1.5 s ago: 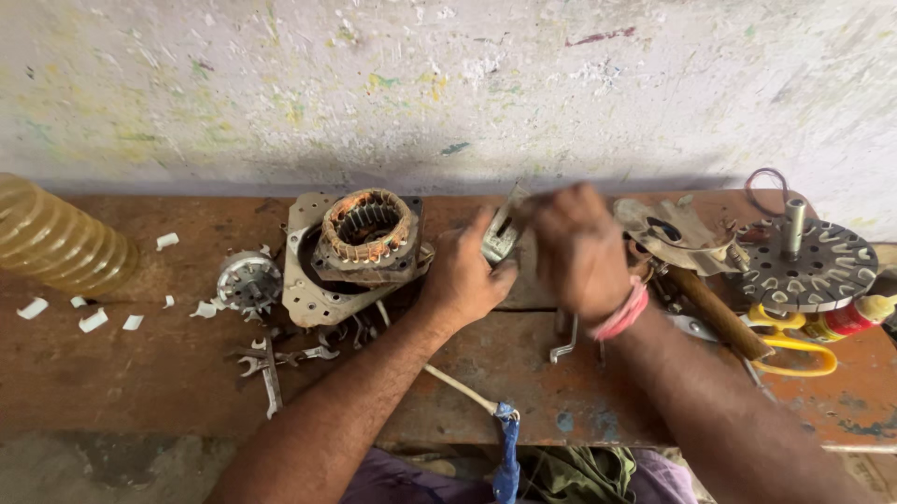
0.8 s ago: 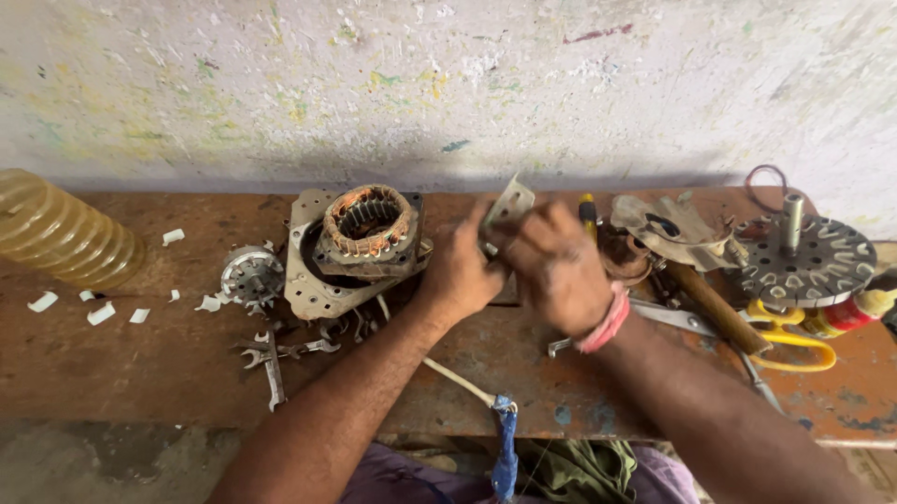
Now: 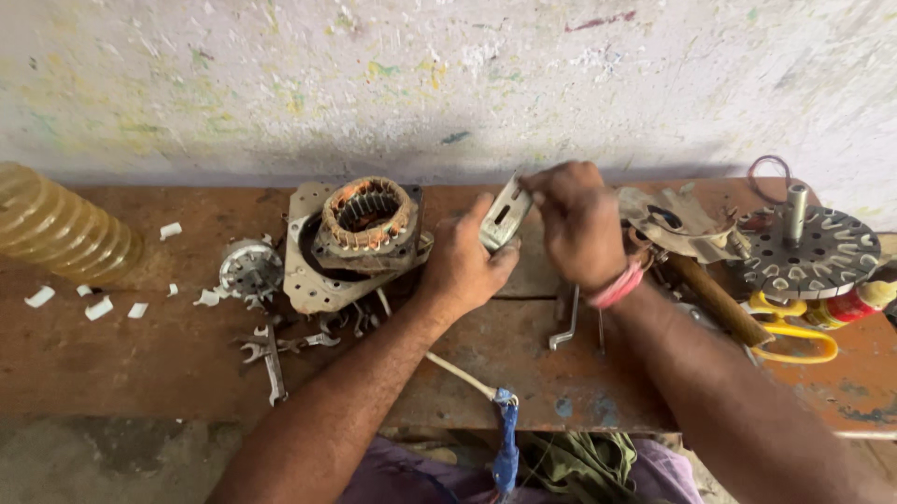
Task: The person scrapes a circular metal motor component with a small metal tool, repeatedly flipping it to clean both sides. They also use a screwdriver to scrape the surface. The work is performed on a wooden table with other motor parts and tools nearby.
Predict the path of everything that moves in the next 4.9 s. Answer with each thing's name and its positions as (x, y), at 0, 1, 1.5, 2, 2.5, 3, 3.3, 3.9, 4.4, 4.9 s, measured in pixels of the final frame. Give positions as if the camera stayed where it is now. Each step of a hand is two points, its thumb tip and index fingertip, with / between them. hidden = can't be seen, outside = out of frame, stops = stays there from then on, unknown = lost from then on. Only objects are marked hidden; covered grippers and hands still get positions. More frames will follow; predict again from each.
round slotted metal motor cover: (505, 217) (503, 213) (504, 218) (502, 212) (505, 219) (505, 218) (508, 225) (514, 226) (508, 240) (521, 244)
small flat brown scraping strip: (524, 183) (524, 185) (524, 186) (526, 186) (529, 186) (527, 186) (526, 188) (571, 181) hidden hidden
left hand: (515, 244)/(499, 207) (509, 245)/(501, 210) (515, 244)/(500, 208) (508, 248)/(496, 201) (513, 249)/(496, 210) (516, 247)/(498, 210) (537, 279)/(478, 175) (532, 259)/(485, 163) (475, 167)/(483, 211) (500, 157)/(501, 194)
right hand: (534, 201)/(520, 195) (540, 228)/(517, 206) (535, 206)/(520, 196) (535, 222)/(521, 219) (552, 200)/(529, 191) (542, 206)/(524, 188) (540, 208)/(528, 195) (572, 195)/(573, 166) (536, 203)/(524, 190) (543, 250)/(548, 256)

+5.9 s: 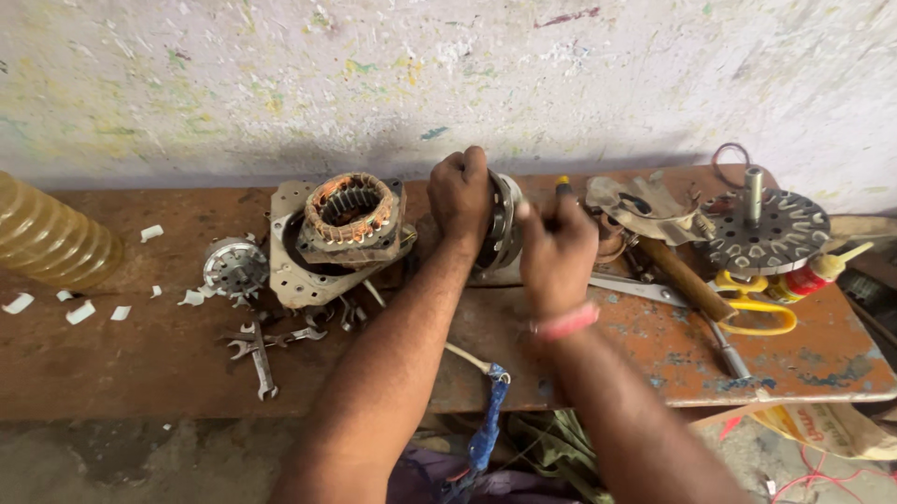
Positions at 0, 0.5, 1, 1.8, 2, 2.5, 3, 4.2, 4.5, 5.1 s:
right hand: (522, 204)/(532, 223) (517, 200)/(534, 216) (512, 185)/(521, 191) (517, 220)/(531, 237) (505, 159)/(515, 165) (504, 162)/(517, 171) (498, 168)/(512, 175) (516, 207)/(532, 219) (513, 197)/(530, 210) (517, 231)/(528, 247)

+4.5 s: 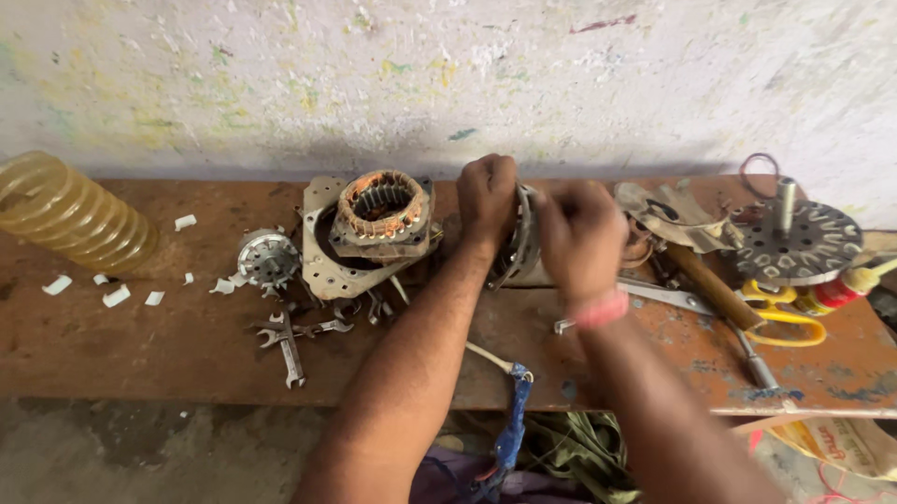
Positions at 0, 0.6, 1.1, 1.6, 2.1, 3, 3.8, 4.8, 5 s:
small flat brown scraping strip: hidden hidden hidden hidden (568, 182) (567, 183) (542, 194) hidden hidden
left hand: (506, 158)/(508, 178) (505, 160)/(510, 180) (503, 162)/(507, 181) (503, 165)/(513, 187) (531, 183)/(528, 190) (514, 151)/(513, 175) (519, 156)/(515, 187) (483, 145)/(501, 189) (482, 146)/(507, 189)
right hand: (538, 199)/(554, 212) (542, 231)/(552, 247) (540, 214)/(554, 227) (536, 202)/(547, 218) (580, 173)/(581, 179) (576, 172)/(577, 172) (551, 188)/(559, 196) (536, 196)/(542, 195) (539, 224)/(540, 221)

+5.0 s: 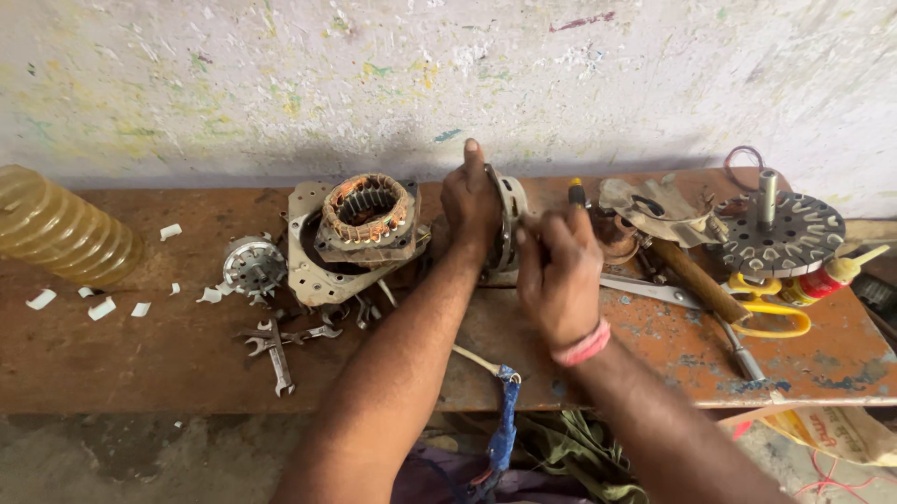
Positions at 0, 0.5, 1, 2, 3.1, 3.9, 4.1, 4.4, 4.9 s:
left hand: (470, 146)/(496, 189) (480, 150)/(495, 192) (477, 151)/(498, 188) (478, 153)/(496, 182) (476, 146)/(501, 180) (486, 154)/(501, 190) (481, 151)/(495, 182) (486, 155)/(497, 188) (486, 157)/(500, 188)
right hand: (527, 227)/(528, 223) (514, 179)/(517, 181) (515, 177)/(522, 183) (512, 176)/(516, 177) (510, 176)/(519, 182) (512, 176)/(522, 181) (511, 174)/(522, 175) (517, 181)/(524, 189) (510, 179)/(521, 183)

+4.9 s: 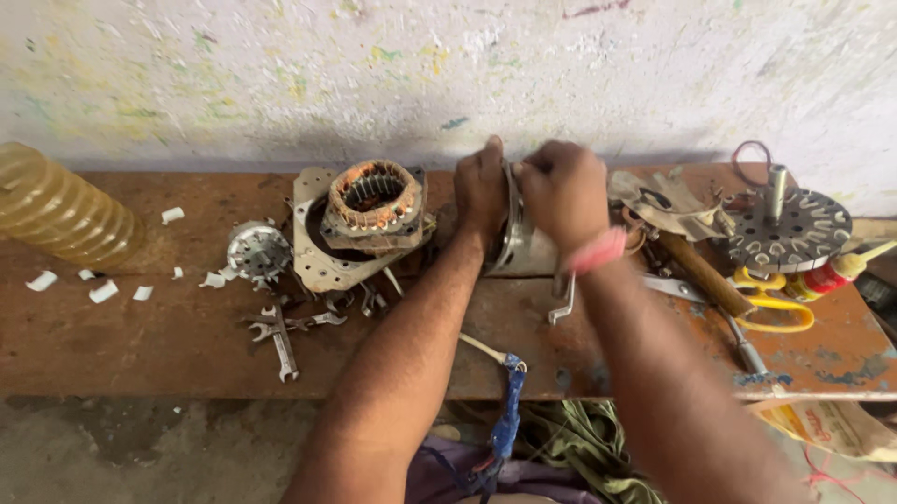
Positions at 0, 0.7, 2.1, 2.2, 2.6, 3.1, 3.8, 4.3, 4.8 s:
round slotted metal motor cover: (510, 218) (513, 210) (528, 221) (518, 235) (512, 212) (502, 238) (537, 194) (499, 189) (496, 185)
small flat brown scraping strip: hidden hidden (576, 149) (582, 152) (571, 173) hidden hidden hidden hidden
left hand: (494, 139)/(506, 172) (489, 132)/(505, 163) (540, 155)/(529, 162) (552, 162)/(538, 173) (475, 124)/(503, 153) (507, 148)/(538, 179) (552, 207)/(520, 178) (517, 213)/(504, 182) (519, 210)/(505, 188)
right hand: (519, 161)/(529, 165) (521, 164)/(528, 164) (584, 140)/(600, 111) (589, 140)/(604, 110) (584, 156)/(583, 145) (526, 189)/(533, 186) (556, 151)/(570, 127) (532, 172)/(527, 140) (526, 201)/(499, 173)

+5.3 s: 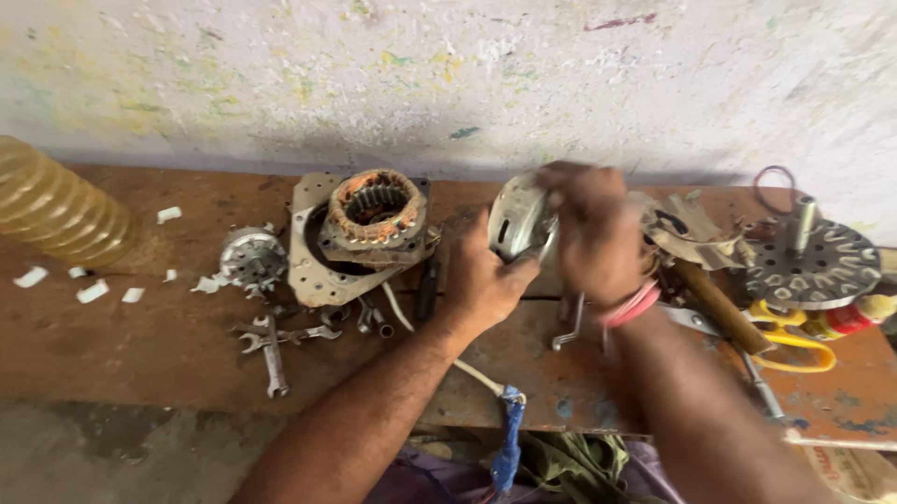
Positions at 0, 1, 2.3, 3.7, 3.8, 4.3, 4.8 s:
round slotted metal motor cover: (521, 218) (532, 220) (526, 226) (518, 223) (529, 222) (523, 220) (541, 229)
small flat brown scraping strip: hidden hidden hidden (522, 199) (531, 196) (577, 183) (625, 170)
left hand: (537, 255)/(522, 208) (537, 256)/(523, 213) (539, 260)/(527, 220) (534, 256)/(525, 222) (535, 256)/(523, 216) (535, 253)/(523, 217) (537, 265)/(534, 238)
right hand: (562, 189)/(535, 180) (567, 198)/(552, 185) (573, 199)/(550, 188) (568, 214)/(543, 201) (578, 195)/(550, 184) (573, 202)/(549, 191) (642, 177)/(629, 171)

